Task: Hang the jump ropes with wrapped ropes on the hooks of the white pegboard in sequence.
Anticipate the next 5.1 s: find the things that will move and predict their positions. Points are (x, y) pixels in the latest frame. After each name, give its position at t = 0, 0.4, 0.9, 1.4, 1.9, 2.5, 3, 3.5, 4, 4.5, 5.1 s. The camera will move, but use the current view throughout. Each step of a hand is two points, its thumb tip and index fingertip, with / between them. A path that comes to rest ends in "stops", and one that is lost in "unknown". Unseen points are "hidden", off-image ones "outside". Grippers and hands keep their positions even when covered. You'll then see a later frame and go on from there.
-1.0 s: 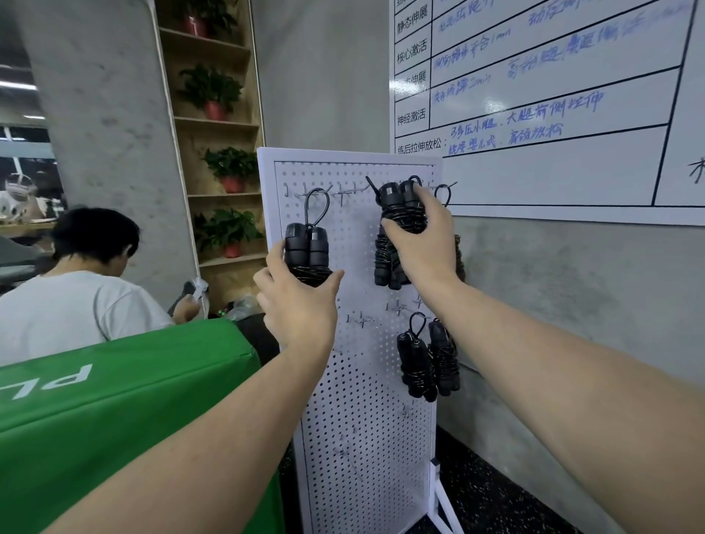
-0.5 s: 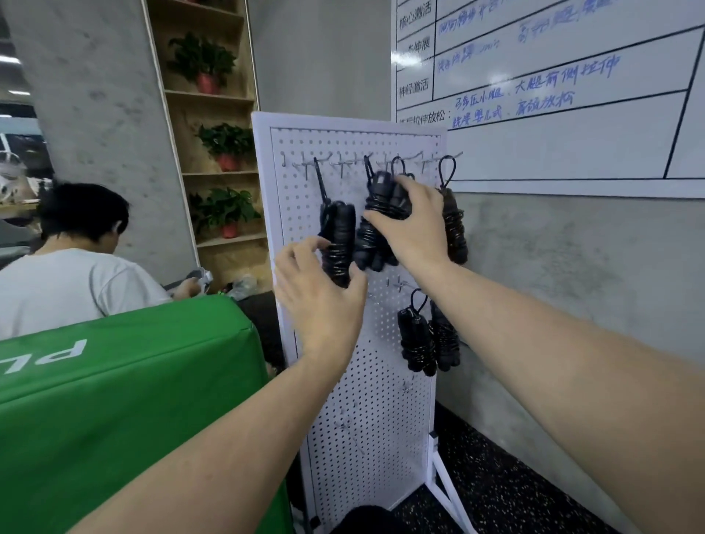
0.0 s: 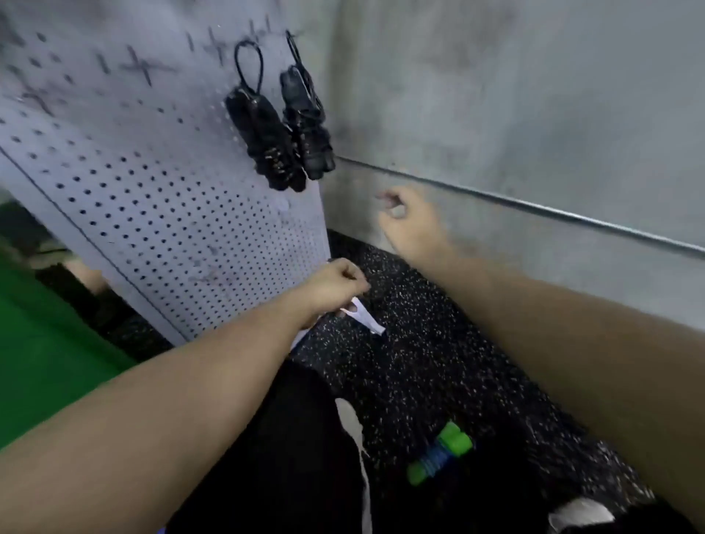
green-handled jump rope with blue cord: (439, 453) (439, 453) (437, 462) (416, 425) (410, 428) (321, 265) (80, 232) (98, 235) (127, 230) (138, 228) (138, 228)
black wrapped jump rope: hidden (447, 494) (447, 494) (434, 476) (433, 466) (371, 255) (247, 182) (254, 162) (237, 157) (227, 150) (227, 150)
left hand: (369, 284)/(364, 283) (439, 404)/(429, 387) (467, 460)/(461, 425) (435, 415)/(415, 389) (430, 416)/(417, 383) (342, 254)/(317, 222) (114, 196)/outside (106, 188)/outside (125, 181)/(46, 194) (219, 247)/(185, 270) (415, 363)/(417, 360)
right hand: (381, 218)/(375, 200) (442, 372)/(442, 366) (483, 443)/(487, 442) (440, 448)/(464, 445) (425, 440)/(457, 437) (360, 242)/(364, 232) (188, 149)/(235, 86) (191, 127)/(236, 66) (170, 132)/(214, 65) (255, 186)/(280, 139) (464, 383)/(467, 377)

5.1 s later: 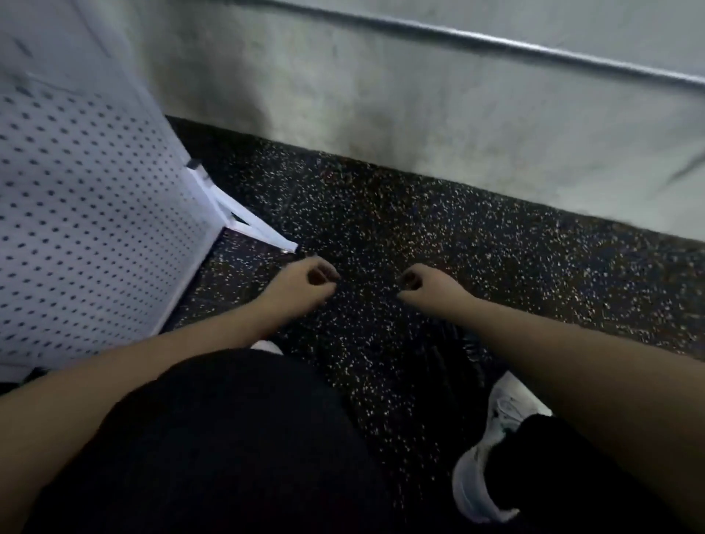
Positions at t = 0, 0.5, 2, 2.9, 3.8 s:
black wrapped jump rope: (438, 369) (429, 340) (19, 332) outside outside
black wrapped jump rope: (471, 350) (464, 339) (135, 255) (134, 254) (135, 151)
left hand: (334, 285)/(336, 280) (456, 361)/(409, 334) (62, 329)/outside outside (157, 295)/(129, 302)
right hand: (396, 293)/(399, 283) (454, 355)/(474, 335) (155, 253)/(149, 204) (155, 256)/(150, 202) (161, 173)/(161, 109)

